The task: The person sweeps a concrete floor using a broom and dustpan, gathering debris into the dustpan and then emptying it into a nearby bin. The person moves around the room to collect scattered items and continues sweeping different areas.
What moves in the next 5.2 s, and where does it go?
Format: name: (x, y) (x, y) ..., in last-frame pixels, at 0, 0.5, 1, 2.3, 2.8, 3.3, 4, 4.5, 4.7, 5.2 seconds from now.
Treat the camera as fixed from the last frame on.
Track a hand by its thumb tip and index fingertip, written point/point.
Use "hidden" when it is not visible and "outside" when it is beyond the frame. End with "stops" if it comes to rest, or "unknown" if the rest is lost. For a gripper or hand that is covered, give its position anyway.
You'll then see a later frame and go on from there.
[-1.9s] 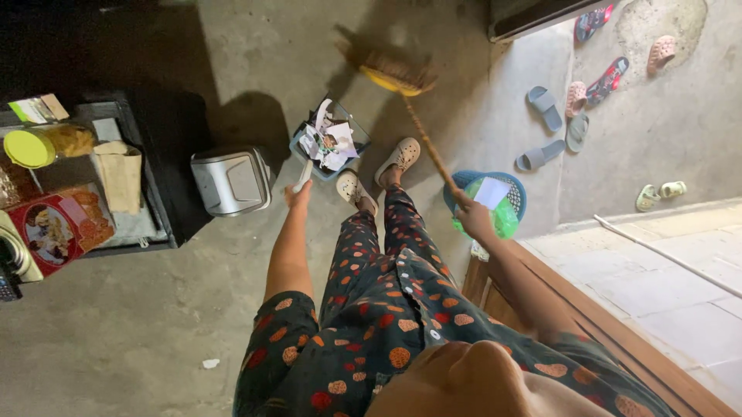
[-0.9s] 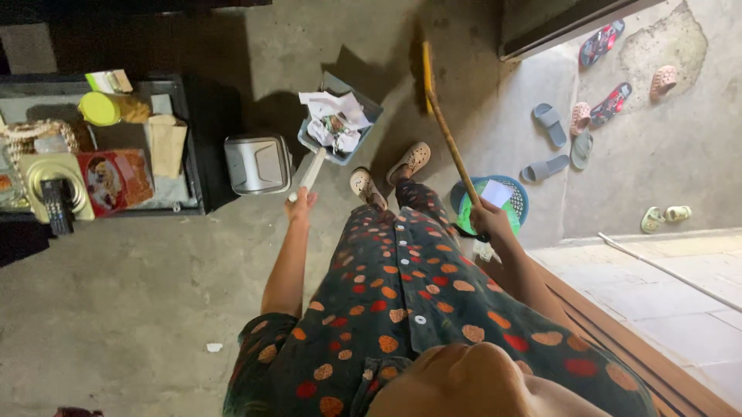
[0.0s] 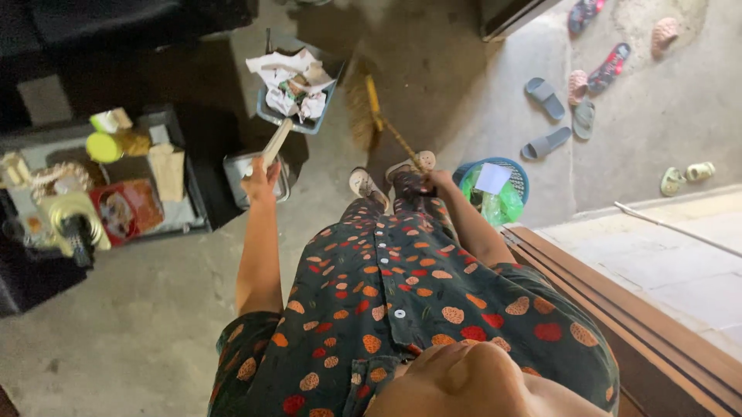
straw broom with yellow handle: (388, 127) (474, 110) (532, 100) (508, 91) (488, 101) (490, 93) (511, 94) (484, 86) (475, 73) (497, 81)
blue-gray dustpan with white handle: (297, 93) (365, 75) (430, 40) (468, 27) (462, 31) (452, 17) (448, 17) (436, 3) stops
pile of paper scraps: (292, 83) (362, 69) (431, 36) (471, 25) (466, 29) (456, 16) (451, 14) (439, 3) stops
left hand: (260, 154)/(259, 168) (316, 120)/(308, 133) (374, 67)/(363, 78) (435, 28)/(427, 25) (429, 24)/(415, 18) (416, 15)/(406, 7) (407, 8)/outside (401, 4)/outside (400, 3)/outside (392, 3)/(380, 0)
right hand: (418, 185)/(421, 181) (481, 177)/(487, 167) (520, 191)/(530, 182) (467, 172)/(478, 167) (446, 160)/(455, 157) (444, 156)/(453, 147) (462, 157)/(473, 153) (437, 154)/(450, 143) (438, 154)/(447, 142) (451, 155)/(460, 146)

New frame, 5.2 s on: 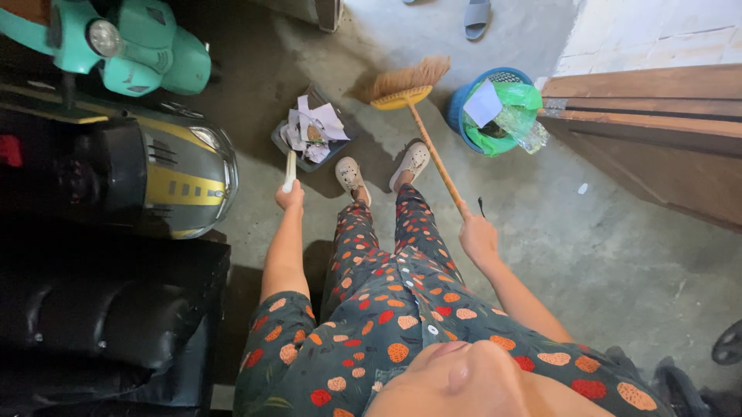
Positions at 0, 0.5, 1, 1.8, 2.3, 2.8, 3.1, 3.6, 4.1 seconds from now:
straw broom with yellow handle: (422, 130) (416, 137) (393, 151) (405, 153) (446, 138) (552, 142) (604, 166) (614, 193) (618, 194)
blue-gray dustpan with white handle: (310, 131) (298, 141) (296, 141) (295, 141) (338, 129) (464, 95) (539, 111) (576, 123) (583, 117)
pile of paper scraps: (312, 127) (300, 136) (299, 137) (296, 138) (341, 127) (475, 95) (551, 111) (586, 128) (593, 126)
left hand: (296, 175)/(287, 179) (286, 192)/(282, 197) (290, 184)/(278, 189) (281, 186)/(273, 191) (303, 186)/(295, 179) (391, 136)/(388, 126) (476, 129)/(473, 121) (511, 169)/(511, 163) (513, 172)/(514, 164)
right hand: (469, 225)/(463, 203) (466, 229)/(461, 208) (454, 233)/(448, 211) (458, 236)/(459, 216) (470, 245)/(479, 227) (511, 273)/(525, 257) (536, 284)/(553, 270) (548, 293)/(569, 279) (550, 292)/(569, 281)

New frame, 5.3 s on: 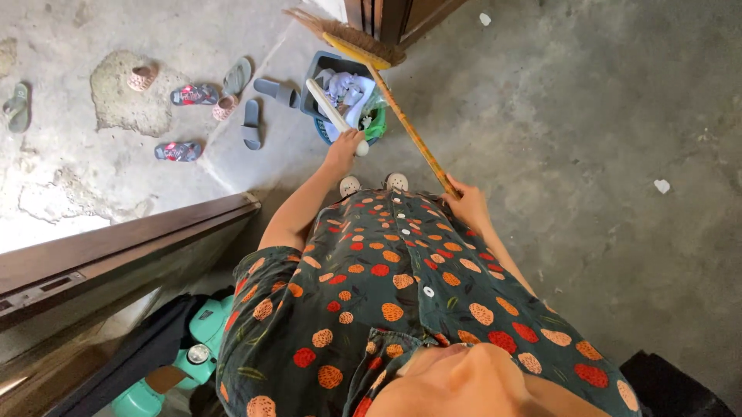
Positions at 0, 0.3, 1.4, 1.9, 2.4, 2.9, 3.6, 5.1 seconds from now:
straw broom with yellow handle: (392, 102) (387, 99) (384, 105) (372, 117) (389, 111) (387, 112) (380, 121) (383, 110)
blue-gray dustpan with white handle: (333, 93) (325, 91) (316, 96) (311, 102) (306, 104) (308, 108) (304, 114) (302, 108)
pile of paper scraps: (344, 96) (337, 92) (338, 103) (338, 114) (349, 121) stops
left hand: (351, 159)/(364, 137) (350, 161)/(361, 144) (339, 159)/(348, 143) (335, 155)/(341, 139) (329, 158)/(334, 144) (337, 157)/(342, 138) (332, 156)/(335, 140) (327, 150)/(332, 135)
right hand: (443, 197)/(447, 176) (443, 201)/(446, 179) (466, 222)/(468, 203) (449, 217)/(451, 200) (449, 212)/(454, 194) (451, 211)/(455, 195) (442, 210)/(446, 194) (458, 213)/(461, 195)

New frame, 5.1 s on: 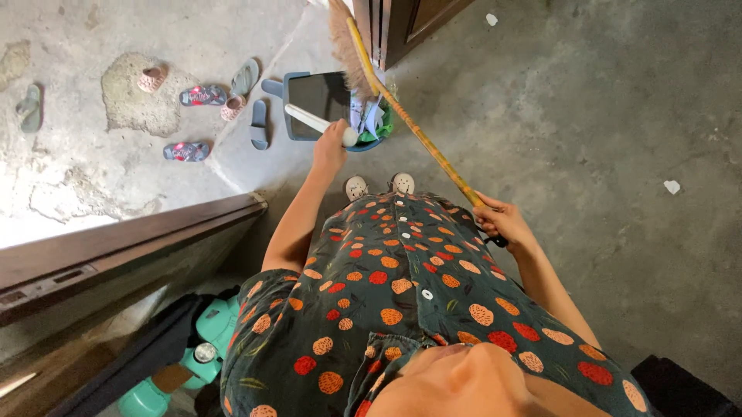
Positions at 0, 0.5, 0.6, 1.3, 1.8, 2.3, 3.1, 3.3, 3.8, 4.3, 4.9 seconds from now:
straw broom with yellow handle: (397, 108) (407, 100) (407, 102) (405, 99) (401, 95) (400, 93) (370, 110) (374, 112) (384, 112) (394, 103) (394, 105)
blue-gray dustpan with white handle: (315, 107) (327, 96) (326, 100) (326, 99) (318, 93) (324, 98) (332, 104) (312, 109) (312, 107) (316, 109) (324, 115)
left hand: (340, 149)/(344, 133) (344, 150)/(352, 134) (345, 151)/(353, 135) (338, 153)/(345, 134) (331, 144)/(341, 128) (329, 138)/(338, 120) (306, 112)/(305, 93) (301, 117)/(300, 98) (308, 126)/(309, 110) stops
right hand: (472, 210)/(475, 192) (476, 212)/(480, 193) (475, 212)/(479, 192) (469, 208)/(475, 189) (465, 207)/(470, 187) (463, 203)/(468, 183) (462, 209)/(459, 192) (457, 209)/(457, 192) (473, 214)/(470, 197) stops

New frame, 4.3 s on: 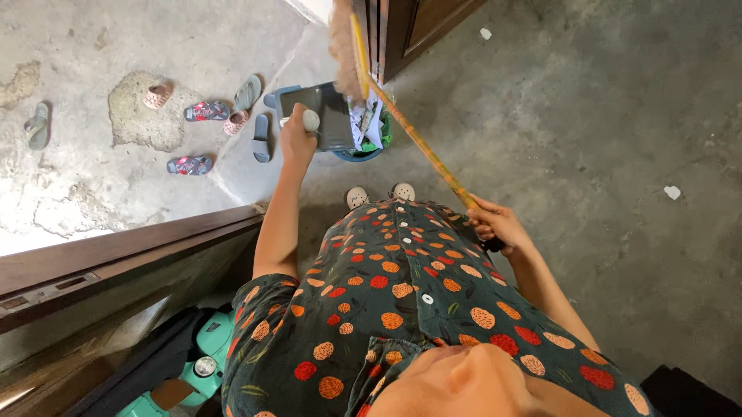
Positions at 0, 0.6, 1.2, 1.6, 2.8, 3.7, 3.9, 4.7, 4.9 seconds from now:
straw broom with yellow handle: (392, 110) (393, 112) (393, 111) (401, 104) (386, 74) (292, 57) (304, 53) (240, 47) (290, 56)
blue-gray dustpan with white handle: (317, 117) (324, 122) (319, 121) (322, 119) (302, 138) (172, 141) (142, 127) (136, 125) (125, 121)
left hand: (306, 132)/(307, 115) (306, 132)/(307, 115) (302, 132)/(300, 115) (313, 135)/(312, 118) (281, 177)/(264, 174) (176, 183)/(155, 185) (153, 174)/(130, 171) (138, 168)/(115, 166) (126, 166)/(104, 164)
right hand: (470, 212)/(470, 194) (472, 215)/(473, 197) (472, 215)/(474, 197) (470, 205)/(472, 187) (469, 157)/(467, 137) (351, 118)/(355, 104) (348, 119)/(350, 108) (287, 95)/(288, 96) (317, 108)/(314, 112)

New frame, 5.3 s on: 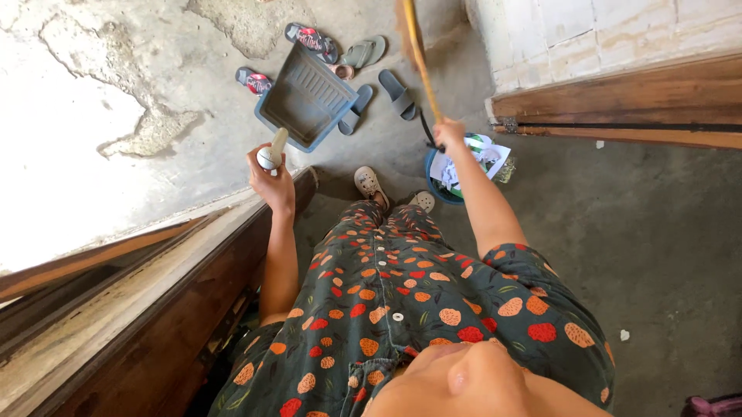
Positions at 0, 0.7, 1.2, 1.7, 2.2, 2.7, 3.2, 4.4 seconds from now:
straw broom with yellow handle: (420, 60) (357, 114) (428, 94) (434, 103) (324, 117) (399, 123) (365, 72) outside
blue-gray dustpan with white handle: (304, 100) (270, 124) (306, 114) (302, 115) (259, 108) (262, 103) (255, 106) outside
gray slide sandal: (356, 109) (356, 109) (425, 89) (441, 77) stops
gray slide sandal: (398, 95) (398, 95) (440, 77) (462, 70) stops
left hand: (282, 152)/(266, 145) (270, 162)/(253, 152) (287, 154)/(271, 147) (283, 156)/(266, 150) (255, 160)/(237, 156) (252, 158)/(234, 155) (249, 161)/(230, 159) (297, 60)/(279, 51)
right hand: (435, 125)/(438, 121) (400, 169)/(404, 159) (447, 157)/(448, 154) (441, 172)/(438, 165) (381, 166)/(387, 157) (414, 163)/(416, 164) (416, 149)/(418, 135) (418, 25)/(418, 30)

